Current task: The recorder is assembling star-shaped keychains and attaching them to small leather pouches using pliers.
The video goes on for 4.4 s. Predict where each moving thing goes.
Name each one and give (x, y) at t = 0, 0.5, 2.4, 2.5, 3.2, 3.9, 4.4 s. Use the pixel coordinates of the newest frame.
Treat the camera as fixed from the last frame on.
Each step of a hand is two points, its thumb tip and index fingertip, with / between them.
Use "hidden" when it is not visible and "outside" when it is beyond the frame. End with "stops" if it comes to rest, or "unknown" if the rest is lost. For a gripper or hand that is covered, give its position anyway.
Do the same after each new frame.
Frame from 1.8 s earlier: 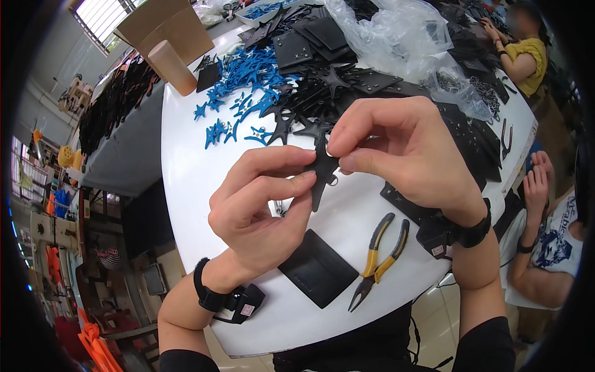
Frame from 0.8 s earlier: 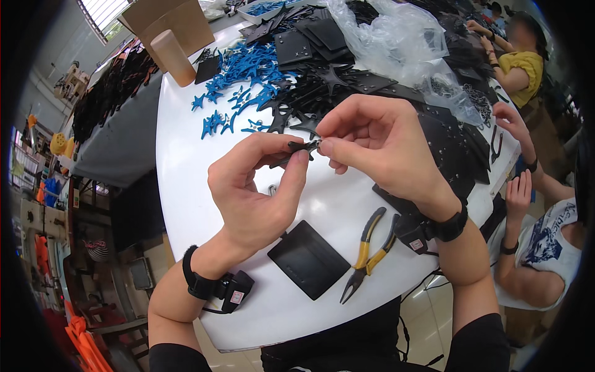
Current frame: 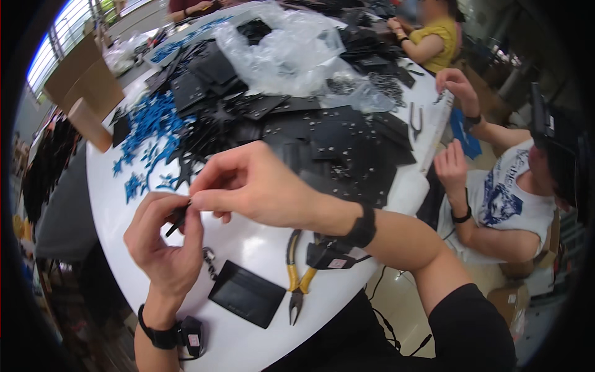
black star charm: (178, 219) (174, 217) (228, 232) (228, 231) (223, 232) (228, 219) (210, 199)
black leather card pouch: (246, 293) (246, 293) (239, 278) (238, 278) (238, 275) (238, 264) (230, 251)
metal keychain clasp with chain: (209, 258) (209, 258) (211, 223) (211, 223) (215, 222) (211, 220) (204, 195)
left hand: (191, 206)/(186, 203) (189, 205)/(184, 202) (207, 217)/(208, 211) (207, 217)/(208, 211) (205, 218)/(208, 214) (201, 200)/(203, 191) (221, 203)/(213, 186)
right hand: (196, 204)/(194, 199) (197, 199)/(200, 194) (224, 215)/(232, 213) (224, 215)/(233, 214) (228, 212)/(232, 206) (218, 198)/(224, 197) (211, 180)/(215, 184)

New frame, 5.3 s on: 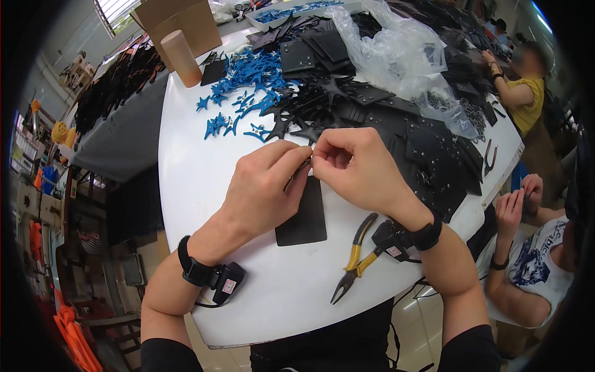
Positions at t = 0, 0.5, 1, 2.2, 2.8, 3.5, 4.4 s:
black star charm: (299, 171) (296, 166) (293, 161) (305, 160) (352, 212) (347, 294) (351, 300)
black leather card pouch: (303, 216) (303, 213) (304, 212) (303, 208) (332, 242) (369, 292) (367, 282)
yellow-handled pliers: (356, 265) (356, 265) (356, 265) (347, 279) (460, 333) (407, 323) (390, 308)
metal keychain clasp with chain: (307, 163) (298, 163) (299, 155) (302, 156) (342, 207) (354, 294) (352, 289)
left hand: (303, 167)/(312, 155) (304, 166)/(307, 157) (303, 161)/(305, 148) (308, 164)/(309, 149) (343, 214)/(349, 200) (353, 299)/(368, 289) (348, 300)/(366, 286)
right hand: (317, 159)/(322, 161) (318, 156)/(319, 160) (318, 149)/(316, 157) (355, 277)/(348, 259) (445, 335)/(438, 336) (388, 329)/(405, 322) (388, 312)/(398, 309)

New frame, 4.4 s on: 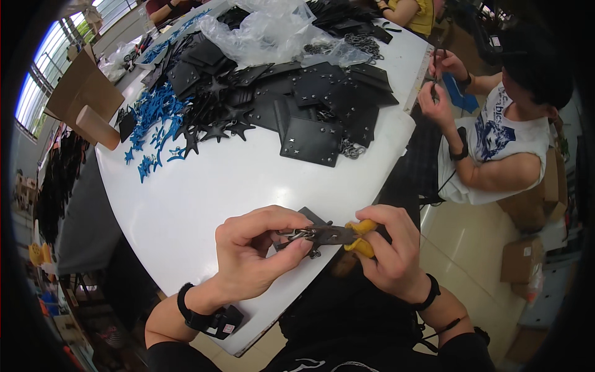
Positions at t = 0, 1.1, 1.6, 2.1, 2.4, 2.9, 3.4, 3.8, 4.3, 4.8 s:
black star charm: (305, 244) (300, 257) (295, 242) (300, 253) (296, 259) (293, 251) (298, 237) (297, 234) (294, 236) (289, 238)
yellow-handled pliers: (351, 236) (351, 241) (345, 240) (360, 242) (347, 244) (347, 245) (384, 228) (388, 216) (357, 232) (355, 231)
metal keychain clasp with chain: (299, 234) (302, 251) (302, 238) (304, 248) (305, 253) (300, 242) (293, 231) stops
left hand: (304, 246)/(309, 225) (307, 259)/(309, 241) (306, 250)/(307, 228) (306, 250)/(310, 238) (309, 255)/(315, 238) (301, 245)/(299, 233) (299, 240)/(296, 220) (291, 236)/(293, 218) (298, 242)/(296, 217) (292, 240)/(296, 220)
right hand: (361, 243)/(365, 234) (349, 242)/(350, 228) (343, 256)/(337, 229) (331, 255)/(324, 241) (320, 254)/(327, 243) (314, 244)/(322, 236) (372, 244)/(364, 256) (379, 225)/(373, 235) (345, 251)/(358, 236) (354, 240)/(365, 223)

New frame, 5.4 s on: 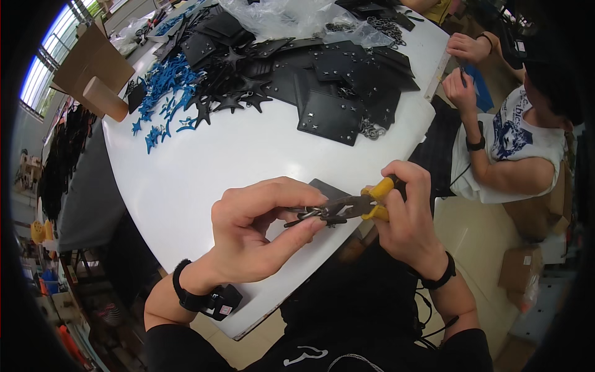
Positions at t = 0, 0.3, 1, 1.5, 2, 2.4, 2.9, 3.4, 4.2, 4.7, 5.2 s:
black star charm: (316, 219) (314, 219) (317, 221) (315, 217) (313, 210) (309, 205) (312, 215) (291, 189) (262, 182) (257, 183) (266, 176)
black leather card pouch: (327, 193) (326, 193) (327, 193) (325, 192) (317, 195) (318, 194) (311, 239) (319, 215) (292, 209) (309, 221) (312, 210)
yellow-handled pliers: (368, 204) (368, 207) (368, 205) (365, 201) (350, 193) (366, 184) (313, 162) (340, 169) stops
metal keychain clasp with chain: (311, 212) (310, 216) (315, 214) (312, 210) (293, 197) (292, 193) (287, 195) (269, 176) (257, 167) (258, 167) (264, 160)
left hand: (310, 222)/(318, 200) (308, 223)/(317, 202) (317, 226)/(325, 203) (315, 220)/(320, 199) (307, 214)/(312, 195) (302, 207)/(303, 189) (293, 215)/(305, 186) (280, 186)/(280, 177) (254, 163)/(257, 160) (254, 162)/(257, 158) (256, 153)/(261, 154)
right hand: (372, 208)/(384, 199) (368, 213)/(386, 202) (366, 194)/(379, 185) (376, 193)/(380, 184) (354, 201)/(357, 181) (360, 199)/(361, 166) (353, 257)/(330, 173) (286, 232)/(308, 179) (280, 221)/(272, 192) (270, 196)/(278, 183) (284, 174)/(278, 167)

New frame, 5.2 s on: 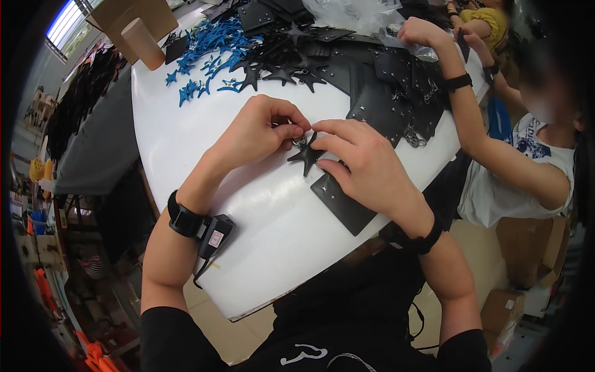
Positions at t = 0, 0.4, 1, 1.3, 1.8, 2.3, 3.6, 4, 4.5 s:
black star charm: (307, 154) (309, 157) (310, 153) (315, 152) stops
left hand: (297, 130)/(302, 132) (302, 127)/(303, 128) (302, 121)/(302, 119) (304, 125)/(304, 126) (306, 127)/(306, 127) (309, 125)/(307, 122) (253, 95)/(250, 93) (184, 81)/(183, 71) (231, 88)/(232, 68)
right hand: (327, 157)/(322, 148) (330, 154)/(320, 148) (335, 154)/(319, 146) (342, 149)/(322, 141) (346, 154)/(325, 146) (398, 109)/(377, 92) (384, 40)/(383, 36) (388, 30)/(391, 28) (396, 22)/(405, 25)

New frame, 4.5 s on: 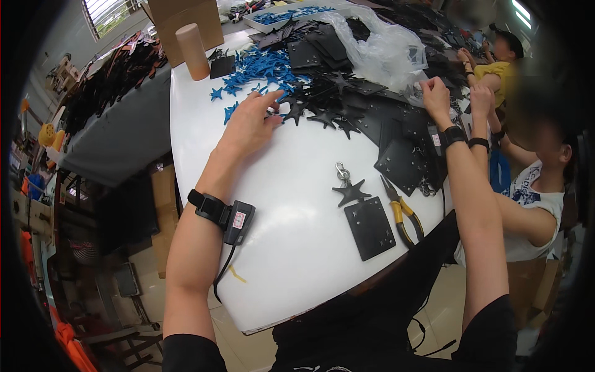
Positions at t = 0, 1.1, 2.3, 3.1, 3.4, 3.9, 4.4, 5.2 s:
black star charm: (351, 193) (351, 193) (351, 193) (351, 193) (353, 186) (367, 180) (371, 186) hidden
metal keychain clasp with chain: (343, 173) (343, 173) hidden (345, 173) (342, 173) (356, 177) (360, 188) (362, 195)
blue star charm: hidden (315, 116) hidden (399, 182) (380, 205) (376, 191) (375, 198) (378, 204)
left hand: (279, 116)/(283, 98) (311, 124)/(306, 113) (374, 188)/(384, 180) (350, 170)/(358, 159) (341, 174)/(351, 171) (355, 176)/(360, 172) (364, 183)/(365, 182) (365, 190)/(369, 183)
right hand: (426, 80)/(433, 83) (399, 199)/(399, 192) (390, 184)/(401, 178) (408, 173)/(404, 174) (384, 194)/(384, 194) (382, 184)/(384, 185) (377, 186)/(378, 190) (381, 190)/(381, 193)

